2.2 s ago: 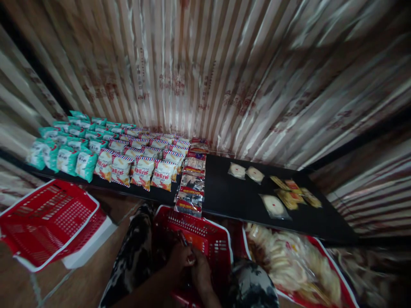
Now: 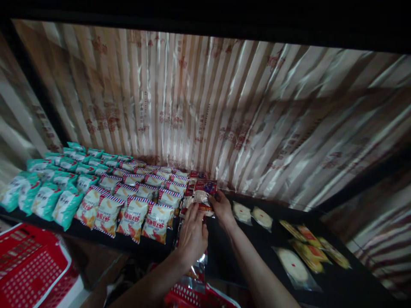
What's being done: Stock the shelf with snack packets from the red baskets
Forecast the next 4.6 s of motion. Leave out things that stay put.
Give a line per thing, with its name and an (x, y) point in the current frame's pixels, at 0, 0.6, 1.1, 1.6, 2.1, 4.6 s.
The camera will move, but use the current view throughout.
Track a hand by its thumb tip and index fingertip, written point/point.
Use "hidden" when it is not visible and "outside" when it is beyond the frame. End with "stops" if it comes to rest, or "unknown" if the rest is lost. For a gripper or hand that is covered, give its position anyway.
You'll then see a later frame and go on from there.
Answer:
red and silver snack packet: (203, 199) (198, 192) (197, 191) stops
left hand: (201, 226)/(206, 212) (198, 218)/(201, 204) (197, 219)/(199, 204) (197, 218)/(198, 203) (197, 219)/(199, 206) outside
right hand: (209, 195)/(211, 189) (204, 193)/(207, 184) (204, 192)/(204, 185) (204, 191)/(205, 185) (210, 195)/(210, 189) outside

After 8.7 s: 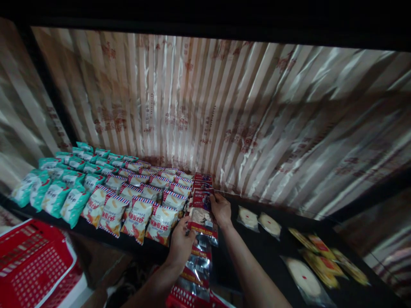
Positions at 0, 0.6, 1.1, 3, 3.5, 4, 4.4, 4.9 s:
right hand: (212, 196)/(208, 196) (208, 195)/(212, 186) (195, 200)/(197, 193) unknown

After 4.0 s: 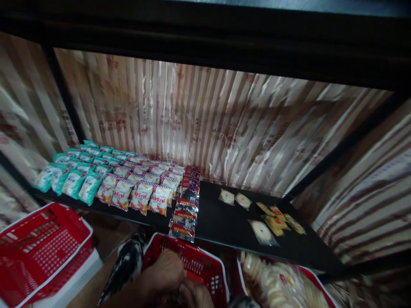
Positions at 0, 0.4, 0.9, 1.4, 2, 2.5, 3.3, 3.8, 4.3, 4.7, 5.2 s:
red and silver snack packet: hidden (197, 255) (195, 262) (197, 265) (196, 222) (195, 226) (187, 247) (183, 243) (185, 237) stops
left hand: (190, 266)/(189, 269) (172, 236)/(174, 225) (191, 267)/(189, 266) (194, 263)/(193, 262) (186, 234)/(183, 218) (184, 239)/(184, 225) (177, 254)/(176, 242) (174, 247)/(172, 240) (174, 242)/(172, 237) (174, 241)/(172, 237) (175, 229)/(175, 228)

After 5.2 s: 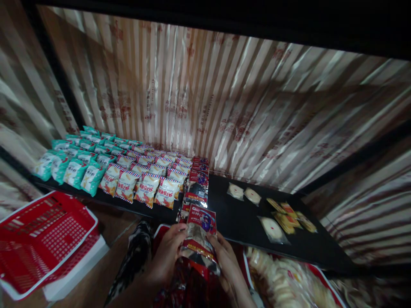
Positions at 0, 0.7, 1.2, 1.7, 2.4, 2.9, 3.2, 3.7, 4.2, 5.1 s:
red and silver snack packet: (200, 239) (217, 244) (217, 244) (208, 242) (202, 232) (201, 230) (197, 224) (196, 218) stops
left hand: (186, 230)/(185, 226) (208, 240)/(203, 233) (209, 239)/(203, 234) (200, 239)/(195, 233) (185, 213)/(182, 202) (185, 204)/(186, 197) stops
right hand: (208, 232)/(207, 229) (225, 236)/(223, 228) (223, 237)/(221, 229) (214, 235)/(211, 228) (209, 227)/(207, 226) (207, 226)/(205, 227) (203, 220)/(203, 215) (204, 216)/(202, 209) (204, 212)/(205, 208) (204, 213)/(205, 210)

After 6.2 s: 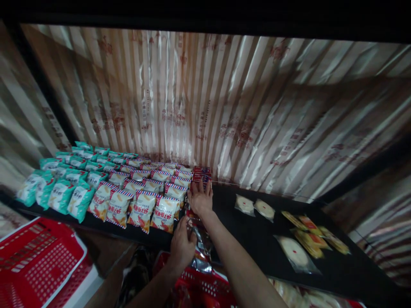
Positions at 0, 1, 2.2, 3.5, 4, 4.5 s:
left hand: (191, 234)/(187, 218) (192, 236)/(187, 220) (187, 260)/(198, 252) outside unknown
right hand: (190, 192)/(194, 184) (190, 196)/(194, 188) (216, 218)/(216, 208) unknown

